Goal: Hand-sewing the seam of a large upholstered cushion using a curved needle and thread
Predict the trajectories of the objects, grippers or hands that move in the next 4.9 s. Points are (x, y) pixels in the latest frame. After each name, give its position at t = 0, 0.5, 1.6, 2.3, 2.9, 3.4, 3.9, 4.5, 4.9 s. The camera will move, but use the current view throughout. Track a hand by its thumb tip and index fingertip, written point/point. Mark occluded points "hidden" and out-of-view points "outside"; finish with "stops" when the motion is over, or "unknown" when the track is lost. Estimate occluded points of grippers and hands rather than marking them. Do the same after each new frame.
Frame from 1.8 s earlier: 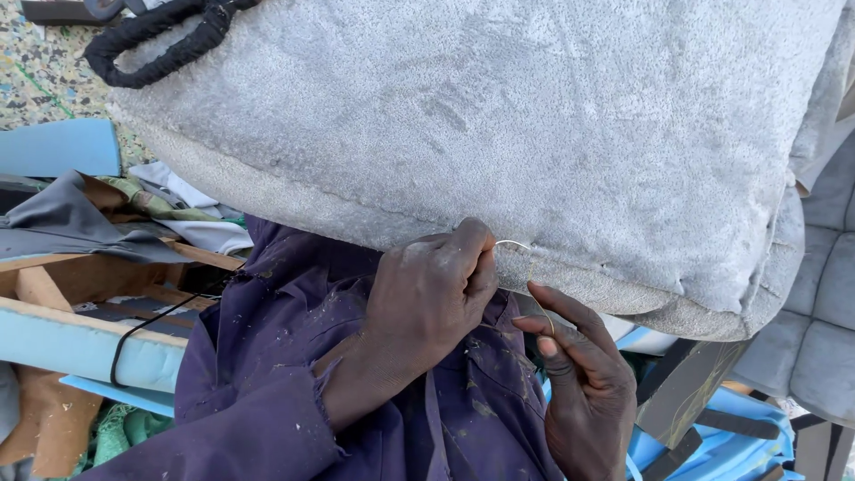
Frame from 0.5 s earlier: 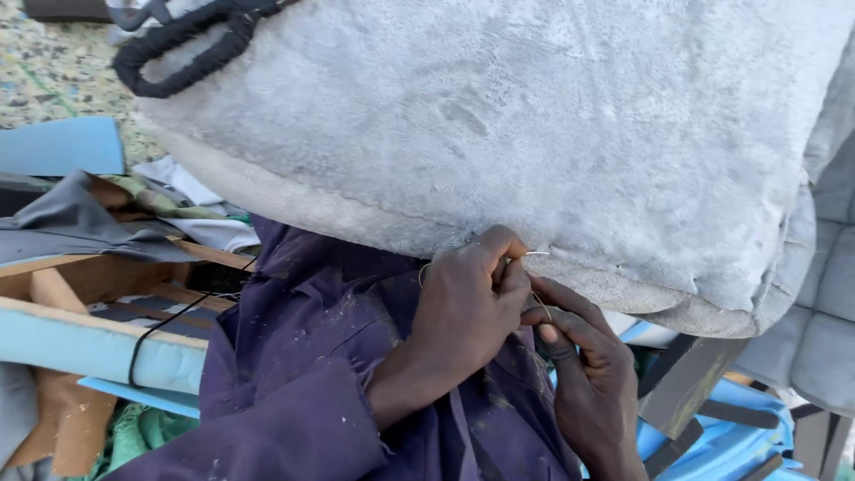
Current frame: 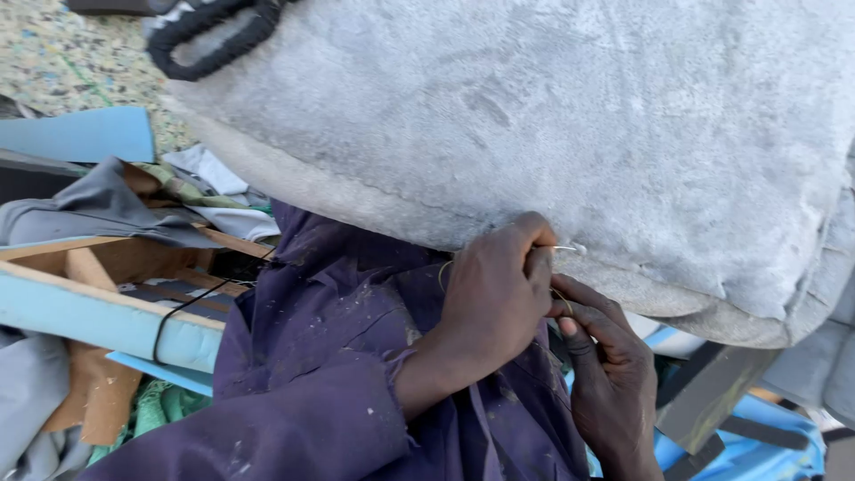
curved metal needle: (557, 247) (540, 249) (551, 289) (548, 237) (546, 239) (557, 244) (557, 246) (558, 247) (578, 246)
yellowish sewing thread: (565, 302) (566, 300) (561, 274) (559, 264) (557, 267) (563, 270) (459, 272) hidden hidden
left hand: (547, 249)/(552, 255) (538, 273)/(532, 268) (545, 295)/(540, 290) (516, 259)/(516, 268) (522, 261)/(519, 260) (535, 260)/(538, 263) (554, 256)/(560, 256) (522, 272)/(516, 250) (528, 254)/(548, 253)
right hand: (563, 318)/(541, 308) (563, 316)/(542, 305) (577, 300)/(566, 301) (553, 279)/(557, 279) (550, 280)/(553, 282) (561, 283)/(563, 286) (634, 216)/(626, 214) (595, 255)/(596, 238) (620, 242)/(602, 238)

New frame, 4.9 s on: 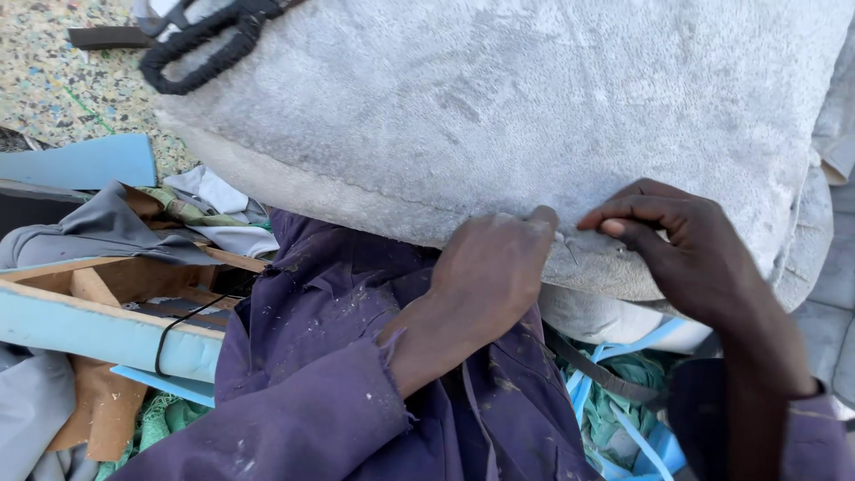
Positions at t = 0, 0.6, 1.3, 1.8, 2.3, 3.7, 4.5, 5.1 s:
curved metal needle: (560, 237) (525, 235) (530, 233) hidden hidden hidden (435, 265) (540, 238)
yellowish sewing thread: hidden (463, 285) (462, 287) (476, 283) (492, 279) (414, 370) (474, 294) (542, 284)
right hand: (597, 230)/(580, 227) (550, 259)/(556, 279) (553, 265)/(583, 297) (572, 316)/(598, 349) (510, 331)/(482, 305) (610, 321)/(568, 287) (679, 266)/(640, 286) (613, 330)/(569, 327)

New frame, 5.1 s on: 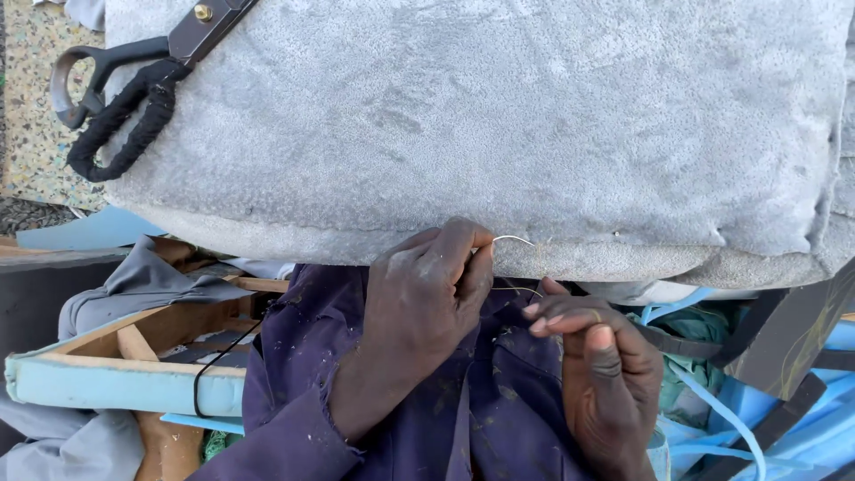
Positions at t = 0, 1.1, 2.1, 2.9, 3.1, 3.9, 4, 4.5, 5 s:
curved metal needle: (509, 238) (539, 244) (549, 234) (559, 274) (617, 304) (354, 311) (323, 312) (518, 243) (517, 234)
yellowish sewing thread: (518, 289) (581, 312) (523, 361) hidden hidden (447, 382) (431, 368) (541, 287) (536, 284)
left hand: (484, 248)/(478, 258) (535, 252)/(537, 259) (526, 247)/(522, 250) (583, 233)/(566, 234) (651, 260)/(650, 248) (226, 380)/(230, 352) (311, 344)/(315, 306) (495, 269)/(497, 263) (496, 264)/(494, 253)
right hand: (603, 330)/(556, 332) (582, 327)/(542, 325) (560, 227)/(604, 261) (571, 291)/(593, 308) (645, 306)/(659, 320) (582, 303)/(542, 301) (575, 307)/(540, 306) (547, 326)/(518, 326) (541, 328)/(514, 334)

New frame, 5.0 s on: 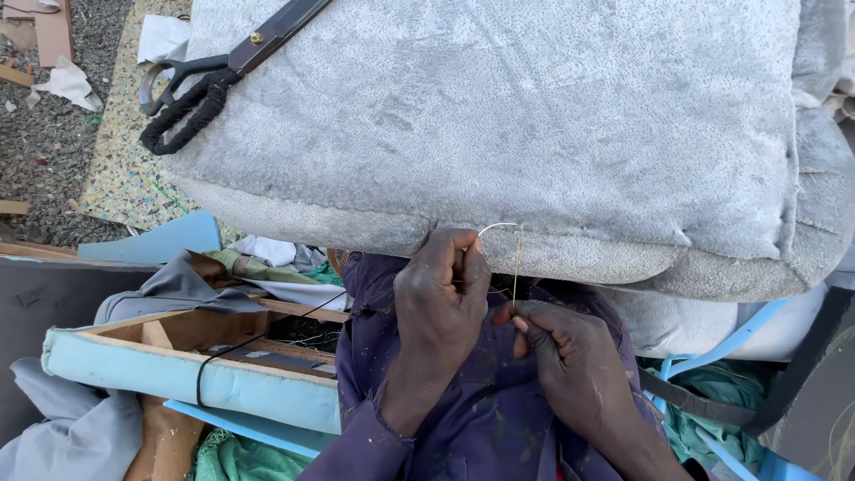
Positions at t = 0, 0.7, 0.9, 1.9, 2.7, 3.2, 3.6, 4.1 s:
yellowish sewing thread: (516, 279) (515, 278) (511, 278) hidden (503, 258) (476, 329) (525, 295) (524, 296)
left hand: (476, 250)/(474, 241) (479, 240)/(487, 235) (484, 236)/(497, 235) (513, 242)/(532, 226) (485, 301)/(510, 296) (386, 289)/(395, 275) (480, 244)/(486, 256) (484, 250)/(489, 247)
right hand: (519, 320)/(495, 325) (519, 321)/(494, 325) (514, 317)/(499, 336) (554, 202)/(559, 219) (562, 315)/(531, 326) (510, 323)/(491, 327) (521, 342)/(502, 339) (519, 341)/(499, 338)

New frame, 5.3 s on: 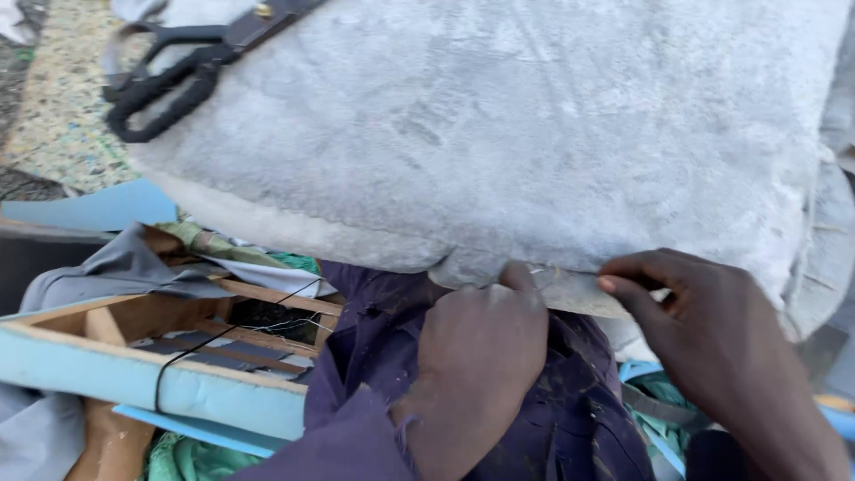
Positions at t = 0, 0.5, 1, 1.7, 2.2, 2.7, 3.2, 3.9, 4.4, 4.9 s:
curved metal needle: (537, 269) (556, 272) (548, 277) (336, 333) (539, 284) (560, 261) (563, 262) (553, 265) (561, 260) (553, 260)
yellowish sewing thread: (556, 274) (544, 288) (500, 316) (454, 345) (617, 319) (596, 357) (579, 364) (551, 283) (565, 295) (573, 290)
left hand: (514, 311)/(510, 273) (526, 292)/(517, 291) (591, 271)/(576, 259) (358, 350)/(372, 352) (514, 296)/(515, 287) (538, 285)/(540, 285) (542, 280)/(550, 285) (540, 283)/(536, 284) (540, 273)/(539, 279) (533, 278)/(533, 285)
right hand: (602, 283)/(601, 279) (613, 278)/(602, 285) (558, 284)/(576, 301) (533, 329)/(497, 313) (640, 374)/(608, 362) (633, 434)/(608, 405) (584, 453)/(576, 435) (610, 265)/(613, 246) (588, 265)/(596, 242) (576, 268)/(593, 239)

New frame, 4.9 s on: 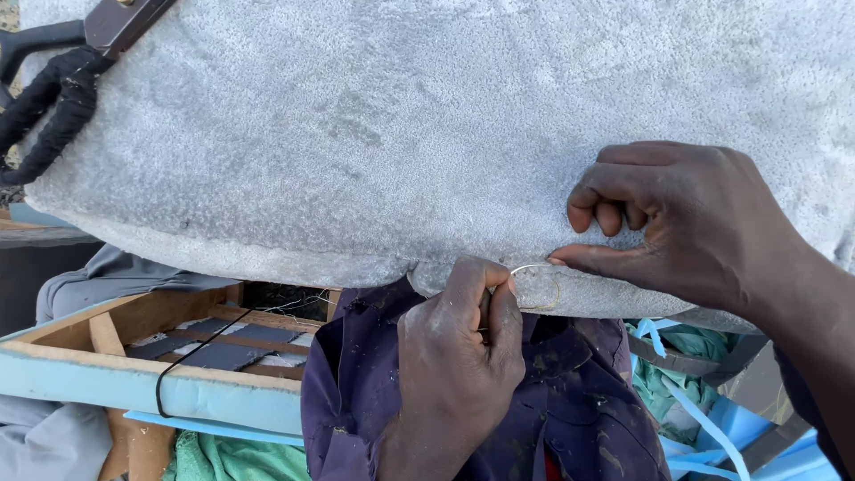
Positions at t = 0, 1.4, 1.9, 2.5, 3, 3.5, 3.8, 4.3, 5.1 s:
curved metal needle: (528, 266) (536, 273) (529, 269) (536, 264) (547, 265) (523, 264) (541, 263) (542, 265) hidden
yellowish sewing thread: (552, 301) (546, 306) (547, 305) (544, 297) (545, 291) (546, 285) (548, 289) (560, 286) (577, 281)
left hand: (505, 288)/(505, 297) (514, 293)/(508, 317) (507, 292)/(507, 303) (509, 281)/(513, 285) (526, 268)/(535, 267) (514, 281)/(512, 275) (519, 271)/(528, 269) (533, 280)/(525, 255) (564, 252)/(583, 241)
right hand: (560, 265)/(580, 229) (559, 258)/(593, 235) (559, 258)/(591, 233) (564, 261)/(585, 232) (573, 252)/(592, 226) (574, 255)/(588, 228) (576, 256)/(587, 228) (583, 257)/(587, 224) (599, 228)/(592, 217)

